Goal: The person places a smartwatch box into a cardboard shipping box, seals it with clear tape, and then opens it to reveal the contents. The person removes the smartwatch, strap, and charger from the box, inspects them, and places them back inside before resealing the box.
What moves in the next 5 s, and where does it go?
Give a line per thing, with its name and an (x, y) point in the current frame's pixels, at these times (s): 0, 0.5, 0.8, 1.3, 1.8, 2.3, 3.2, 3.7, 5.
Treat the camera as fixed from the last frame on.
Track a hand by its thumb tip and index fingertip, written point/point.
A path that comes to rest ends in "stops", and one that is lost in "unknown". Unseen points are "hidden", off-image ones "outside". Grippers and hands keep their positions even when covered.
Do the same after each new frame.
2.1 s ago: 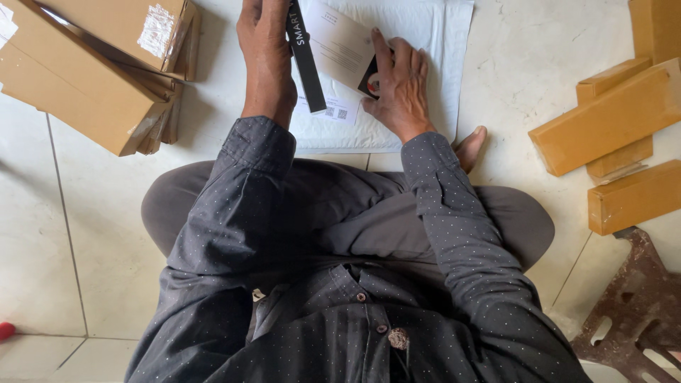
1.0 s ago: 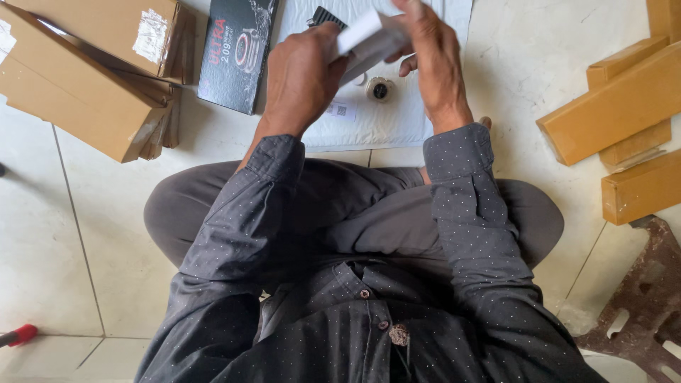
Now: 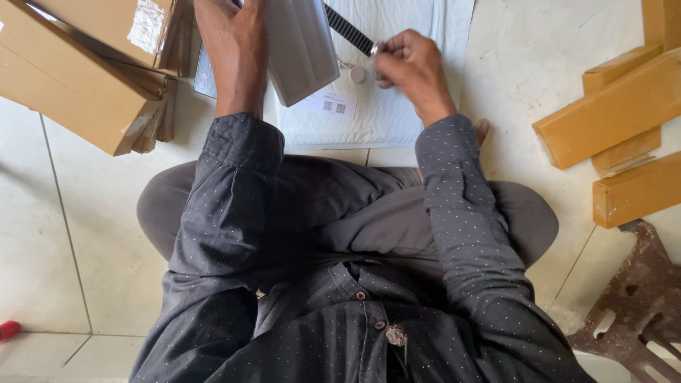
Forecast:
white smartwatch box tray: (300, 37) (305, 38) (304, 47) (306, 47) (309, 46) (306, 46) (309, 44) stops
smartwatch body: (378, 50) (400, 35) (402, 33) (395, 34) (439, 42) (411, 58) (440, 71) (429, 39) (410, 45)
left hand: outside outside/(254, 16) (285, 2)/(275, 19) (291, 6)/(283, 27) (294, 6)/(289, 10) (290, 4)/(288, 1) (289, 6)/(289, 3) (292, 6)/(292, 7) (299, 6)/(299, 5)
right hand: (373, 63)/(385, 48) (452, 0)/(399, 7) (457, 1)/(405, 8) outside/(402, 1) (531, 0)/outside (445, 15)/(388, 28) (531, 42)/(420, 22) outside/(416, 9) (476, 12)/(407, 14)

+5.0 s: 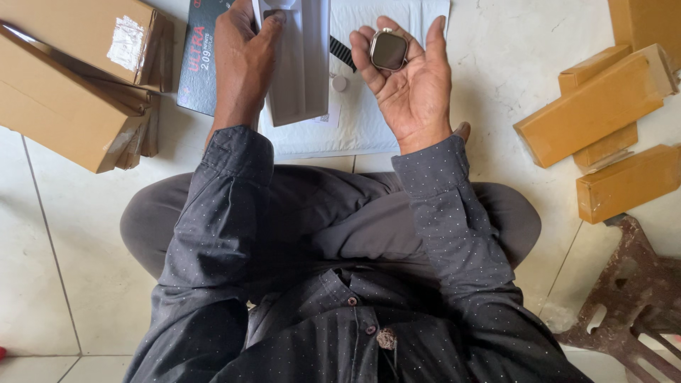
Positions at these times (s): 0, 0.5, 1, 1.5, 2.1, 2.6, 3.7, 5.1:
white smartwatch box tray: (296, 53) (299, 55) (299, 55) (300, 53) (301, 54) (301, 55) (305, 58) (338, 77)
smartwatch body: (389, 51) (404, 25) (399, 29) (396, 42) (403, 51) (403, 34) (397, 29) (437, 26)
left hand: (278, 16)/(279, 15) (281, 17)/(285, 17) (281, 18)/(286, 18) (282, 16)/(284, 18) (284, 20)/(286, 18) (284, 21)/(284, 20) (291, 21)/(294, 19) (332, 51)/(326, 65)
right hand: (451, 18)/(385, 22) (494, 28)/(415, 1) (420, 40)/(406, 1) (373, 55)/(396, 14) (378, 59)/(436, 10) (398, 39)/outside (428, 22)/(381, 4) (474, 26)/outside

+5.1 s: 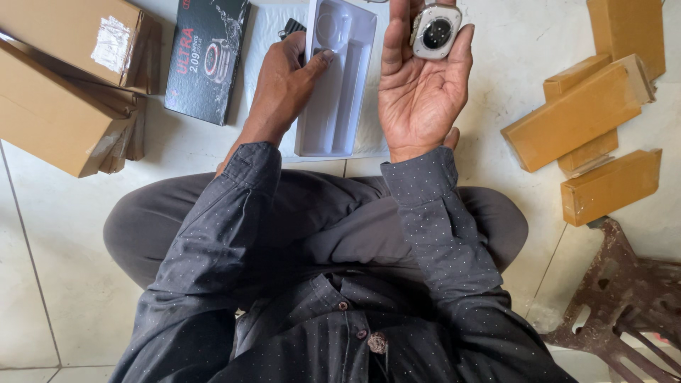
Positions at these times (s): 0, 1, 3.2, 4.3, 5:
white smartwatch box tray: (335, 79) (357, 101) (234, 34) (317, 60) (298, 45)
smartwatch body: (436, 32) (364, 44) hidden hidden hidden
white charging cable: (339, 87) (339, 87) (348, 26) (302, 85) (280, 54)
left hand: (330, 53)/(324, 66) (346, 80)/(350, 76) outside (286, 15)/(300, 21) (244, 5)/(262, 10)
right hand: (472, 34)/outside (397, 30)/(377, 19) (365, 24)/(362, 4) (315, 52)/(319, 41) (314, 49)/(308, 35)

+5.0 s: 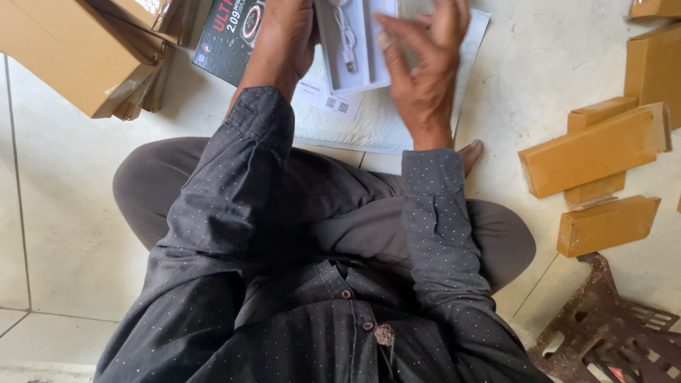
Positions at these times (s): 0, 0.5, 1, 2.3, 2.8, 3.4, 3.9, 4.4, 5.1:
white smartwatch box tray: (356, 30) hidden hidden (366, 55) (351, 39) (332, 20) (361, 57) (366, 65) (365, 63)
white charging cable: (346, 32) hidden hidden (349, 68) (336, 49) (321, 28) (352, 67) (357, 72) (356, 73)
long black watch strap: hidden (372, 29) (412, 11) (379, 61) (363, 42) (344, 19) (378, 61) (382, 69) (378, 77)
short black buckle strap: (349, 37) (349, 37) (349, 37) hidden (345, 38) (445, 29) (421, 66) (426, 63) (408, 31)
right hand: (382, 35)/(380, 20) (384, 59)/(397, 39) (444, 18)/(450, 5) (433, 2)/(436, 9) (340, 62)/(357, 45) (476, 23)/outside (463, 55)/(462, 42) (464, 36)/(464, 34) (428, 42)/(439, 24)

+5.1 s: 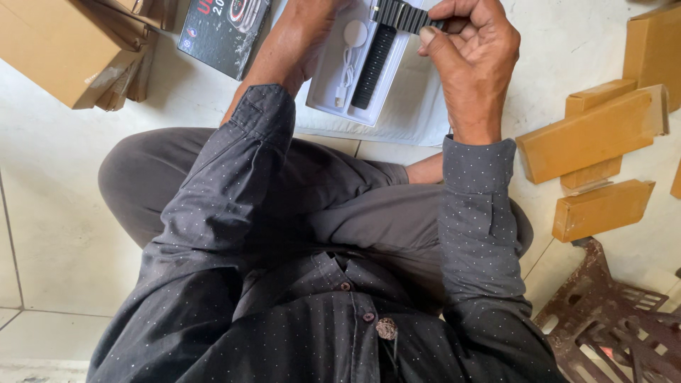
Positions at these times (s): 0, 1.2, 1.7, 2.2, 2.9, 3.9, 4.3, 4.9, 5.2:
black smartwatch box lid: (227, 19) (227, 19) (227, 19) (227, 19) (227, 19) (227, 19) (240, 7) (390, 46) (406, 52)
white smartwatch box tray: (360, 51) hidden hidden hidden (389, 68) (387, 41) (438, 35) (412, 50) (407, 58)
long black watch strap: (372, 66) hidden hidden hidden (391, 110) (395, 80) (443, 72) (417, 85) (401, 96)
short black buckle strap: (404, 16) hidden hidden hidden hidden hidden (455, 46) (422, 64) hidden
white leaflet with QR codes: (319, 85) (319, 85) (313, 73) (437, 6) (395, 79) (385, 46) (441, 38) (417, 48) (414, 43)
right hand: (425, 28)/(437, 8) (418, 22)/(421, 15) (333, 91)/(345, 76) (462, 12)/outside (411, 51)/(428, 9) (389, 24)/(395, 3) outside (417, 25)/(422, 1) (396, 35)/(411, 20)

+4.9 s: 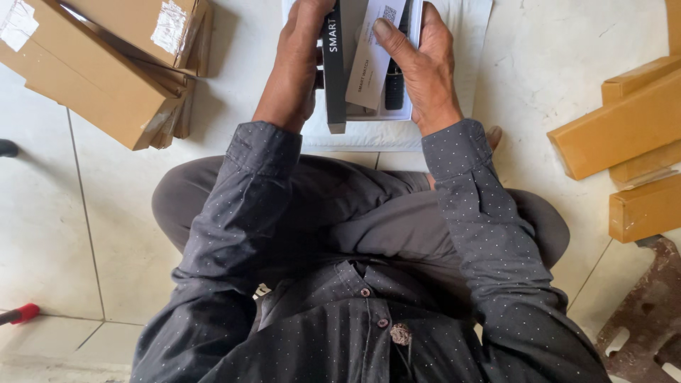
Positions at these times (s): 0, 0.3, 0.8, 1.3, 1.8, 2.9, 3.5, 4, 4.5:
black smartwatch box lid: (333, 59) (346, 61) (351, 66) (359, 65) (384, 72) (395, 43) (372, 32) (341, 63) (350, 54)
white smartwatch box tray: (383, 53) (386, 61) (379, 68) (373, 69) (397, 81) (399, 62) hidden hidden hidden
long black watch strap: (395, 85) (387, 98) hidden hidden hidden hidden hidden hidden hidden
white leaflet with QR codes: (372, 53) (377, 47) (378, 37) hidden hidden hidden hidden hidden hidden
left hand: outside/(336, 2) (343, 6)/outside (363, 30)/outside (392, 53)/outside (397, 84)/(368, 9) (377, 94)/(375, 14) (316, 9)/(309, 6) (336, 22)/outside (357, 27)/(339, 4)
right hand: (378, 30)/(385, 6) (369, 42)/(384, 25) (364, 47)/(383, 22) (407, 61)/(376, 14) (423, 35)/(405, 7) (428, 26)/(424, 24) (441, 19)/(438, 15) (373, 47)/(375, 45) (528, 48)/(551, 58)

